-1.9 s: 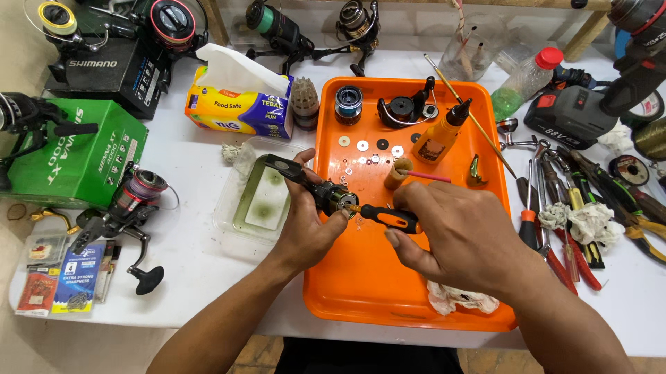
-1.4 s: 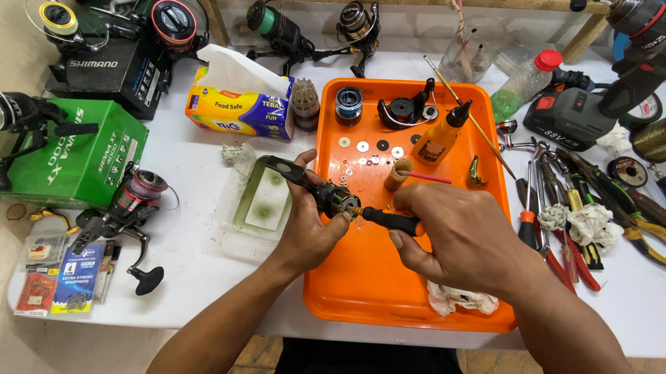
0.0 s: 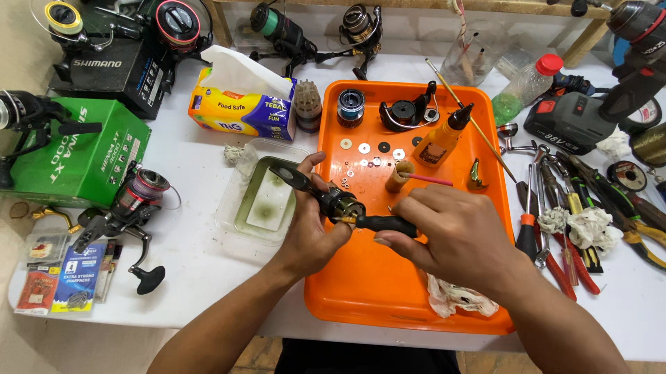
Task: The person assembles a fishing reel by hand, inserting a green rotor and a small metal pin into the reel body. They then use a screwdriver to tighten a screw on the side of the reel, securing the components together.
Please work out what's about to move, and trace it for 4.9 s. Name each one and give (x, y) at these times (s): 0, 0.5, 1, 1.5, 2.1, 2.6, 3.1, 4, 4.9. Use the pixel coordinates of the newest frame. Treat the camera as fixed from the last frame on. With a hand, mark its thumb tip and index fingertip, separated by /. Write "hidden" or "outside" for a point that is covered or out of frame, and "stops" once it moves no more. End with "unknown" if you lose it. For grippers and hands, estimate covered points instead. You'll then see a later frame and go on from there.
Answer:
black fishing reel body: (333, 202) (336, 205) (343, 215) (348, 236) (352, 255) (359, 266) (361, 265) (364, 269) (365, 271)
black and orange screwdriver: (381, 223) (391, 200) (410, 191) (422, 181) (443, 189) (440, 202) (439, 207) (434, 218) (432, 224)
left hand: (344, 220)/(324, 158) (347, 222)/(331, 186) (352, 243)/(349, 197) (344, 268)/(374, 204) (345, 284)/(384, 218) (351, 296)/(396, 235) (348, 298)/(395, 237) (351, 299)/(401, 243) (356, 299)/(383, 271)
right hand: (379, 237)/(405, 218) (400, 206)/(405, 185) (423, 186)/(428, 185) (435, 171)/(437, 175) (458, 185)/(457, 177) (457, 199)/(451, 188) (461, 207)/(450, 194) (444, 221)/(439, 206) (440, 228)/(437, 219)

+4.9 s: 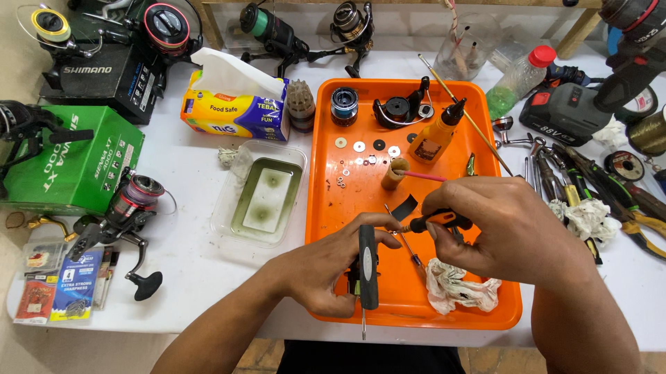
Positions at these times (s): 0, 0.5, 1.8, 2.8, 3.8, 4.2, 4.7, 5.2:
black fishing reel body: (362, 271) (342, 216) (341, 211) (337, 207) (332, 203) stops
black and orange screwdriver: (428, 221) (443, 222) (387, 239) (382, 234) (383, 229) stops
left hand: (353, 299)/(380, 271) (350, 242)/(347, 204) (356, 235)/(333, 202) (352, 229)/(330, 198) (349, 222)/(325, 191) stops
right hand: (436, 225)/(433, 217) (456, 226)/(452, 215) (393, 243)/(394, 235) (386, 242)/(387, 226) (386, 238)/(401, 221) (378, 243)/(407, 219) (380, 248)/(414, 220) (381, 251)/(412, 220)

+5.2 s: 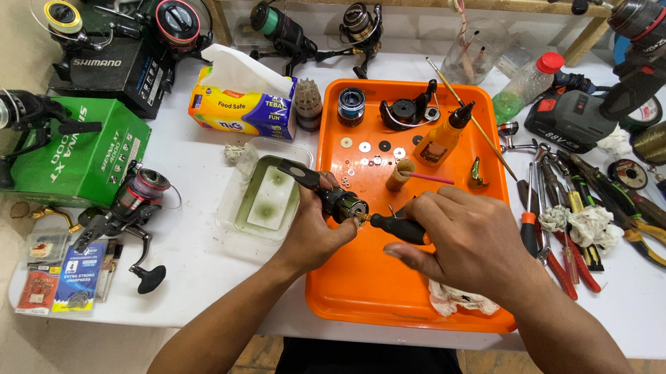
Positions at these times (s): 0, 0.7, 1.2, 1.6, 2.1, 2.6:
right hand: (387, 250)/(418, 220) (390, 243)/(403, 219) (382, 239)/(410, 234) (384, 242)/(411, 229) (386, 244)/(417, 231) (391, 238)/(415, 225)

